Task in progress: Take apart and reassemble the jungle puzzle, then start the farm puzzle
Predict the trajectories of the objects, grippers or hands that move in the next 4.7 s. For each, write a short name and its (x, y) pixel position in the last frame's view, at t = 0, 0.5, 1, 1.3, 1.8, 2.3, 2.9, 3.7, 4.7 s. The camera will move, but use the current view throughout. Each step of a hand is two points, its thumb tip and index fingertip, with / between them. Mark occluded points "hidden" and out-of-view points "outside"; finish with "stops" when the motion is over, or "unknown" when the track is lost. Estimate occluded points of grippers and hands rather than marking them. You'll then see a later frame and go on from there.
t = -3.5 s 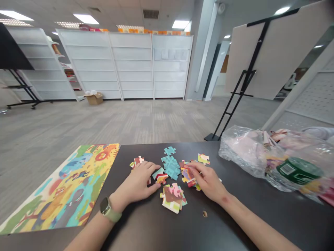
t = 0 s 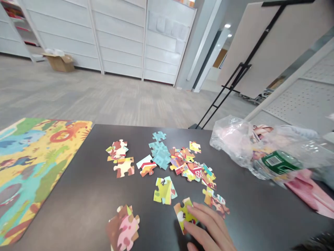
lime green puzzle piece: (165, 190) (154, 187) (140, 225) stops

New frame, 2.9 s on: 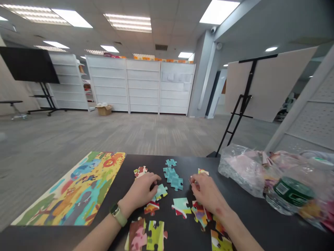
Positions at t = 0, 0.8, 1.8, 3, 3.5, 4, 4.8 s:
yellow and cream puzzle piece: (203, 172) (203, 172) (203, 172) (203, 168) (203, 163) stops
left hand: (155, 185)/(161, 182) (164, 172)/(169, 167) (166, 182)/(170, 181) (169, 181)/(171, 183) (170, 183)/(173, 186) (175, 196)/(182, 197) (172, 195)/(181, 195)
right hand: (193, 184)/(189, 186) (188, 182)/(182, 180) (175, 165)/(172, 161) (208, 171)/(202, 169) (208, 182)/(204, 179) (211, 175)/(201, 169) (213, 174)/(210, 172)

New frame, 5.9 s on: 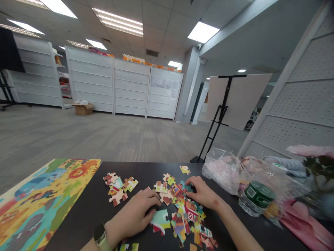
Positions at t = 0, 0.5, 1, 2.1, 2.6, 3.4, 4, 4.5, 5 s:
red barn door puzzle piece: (190, 215) (190, 215) (190, 215) hidden (190, 219) hidden hidden (180, 217) (182, 217)
left hand: (152, 210)/(162, 210) (153, 212)/(161, 213) (153, 213)/(161, 213) (171, 225)/(174, 220) outside/(203, 249) (182, 249)/(181, 233) (184, 241)/(192, 222) (159, 206)/(163, 201) (162, 203)/(165, 194)
right hand: (187, 194)/(186, 188) (211, 193)/(210, 195) (194, 187)/(188, 183) (202, 230)/(193, 220) (213, 224)/(209, 220) (235, 249)/(224, 243) (222, 246)/(211, 238) (181, 204)/(175, 194) (177, 174)/(170, 169)

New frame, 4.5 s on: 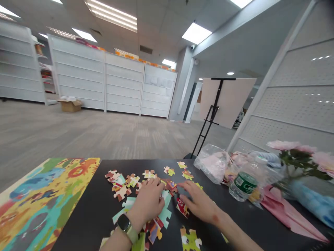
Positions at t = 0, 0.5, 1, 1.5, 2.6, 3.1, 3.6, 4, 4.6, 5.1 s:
red barn door puzzle piece: (182, 206) (183, 205) (181, 191) (177, 175) stops
pale blue puzzle piece: hidden hidden hidden (167, 197) hidden (186, 190) stops
red and brown puzzle piece: (170, 186) (170, 186) (158, 186) (152, 188) (162, 196) (160, 190) (166, 178) stops
left hand: (162, 198)/(165, 193) (164, 195)/(166, 187) (157, 187)/(155, 191) (153, 189)/(156, 186) (155, 197)/(158, 196) (156, 192)/(157, 190) (147, 188)/(150, 183) (142, 182)/(141, 183) (145, 183)/(144, 176) (129, 169)/(130, 168)
right hand: (182, 195)/(176, 187) (176, 169)/(169, 165) (181, 195)/(177, 188) (171, 206)/(166, 202) (170, 204)/(165, 196) (164, 166)/(160, 165) (168, 181)/(164, 184) (149, 173)/(144, 174) (165, 179)/(160, 178) (173, 191)/(167, 191)

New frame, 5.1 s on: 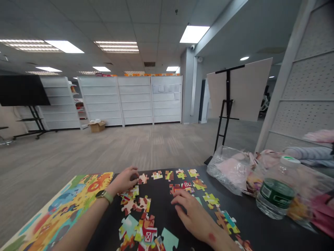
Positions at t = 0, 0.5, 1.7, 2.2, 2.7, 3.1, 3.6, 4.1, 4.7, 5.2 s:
pale blue barn roof puzzle piece: hidden hidden (141, 211) (142, 209) (144, 198) (147, 190) (148, 190) (146, 191) (143, 193) (143, 193)
pink pig puzzle piece: hidden hidden hidden hidden (133, 208) (129, 197) (132, 198) hidden hidden (131, 195)
left hand: (136, 181)/(138, 180) (132, 214)/(135, 204) (130, 201)/(131, 192) (134, 219)/(143, 205) (136, 219)/(141, 201) (131, 203)/(130, 198) (130, 194)/(131, 192) (142, 190)/(146, 187) (137, 186)/(142, 182) (131, 197)/(134, 198)
right hand: (177, 204)/(170, 205) (175, 207)/(168, 208) (170, 211)/(165, 213) (156, 205)/(149, 201) (152, 213)/(141, 208) (154, 195)/(146, 192) (179, 190)/(173, 190) (182, 204)/(175, 207) (196, 181)/(191, 181) (200, 179)/(195, 179)

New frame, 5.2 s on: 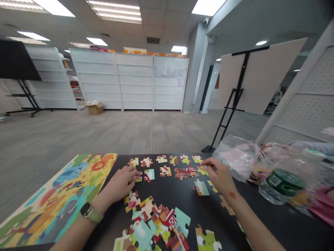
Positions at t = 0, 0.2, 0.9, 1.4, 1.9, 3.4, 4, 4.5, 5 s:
red barn window puzzle piece: (172, 220) (172, 220) (169, 215) (168, 219) (167, 223) (150, 191) stops
turquoise sky puzzle piece: (182, 221) (182, 221) (188, 196) (185, 192) hidden (186, 192) stops
purple and orange puzzle piece: (178, 241) (178, 241) (178, 241) (184, 215) (170, 195) stops
left hand: (138, 178)/(141, 180) (137, 175)/(141, 175) (156, 211)/(163, 206) outside/(191, 225) (160, 245)/(162, 222) (125, 200)/(130, 200) (127, 178)/(131, 172) (141, 164)/(141, 159) (146, 165)/(147, 159)
right hand: (210, 166)/(204, 166) (211, 164)/(206, 163) (186, 196)/(183, 194) (185, 192)/(180, 187) (168, 197)/(166, 192) (171, 241)/(168, 231) (174, 229)/(166, 223) (177, 201)/(169, 198) (171, 173)/(167, 168)

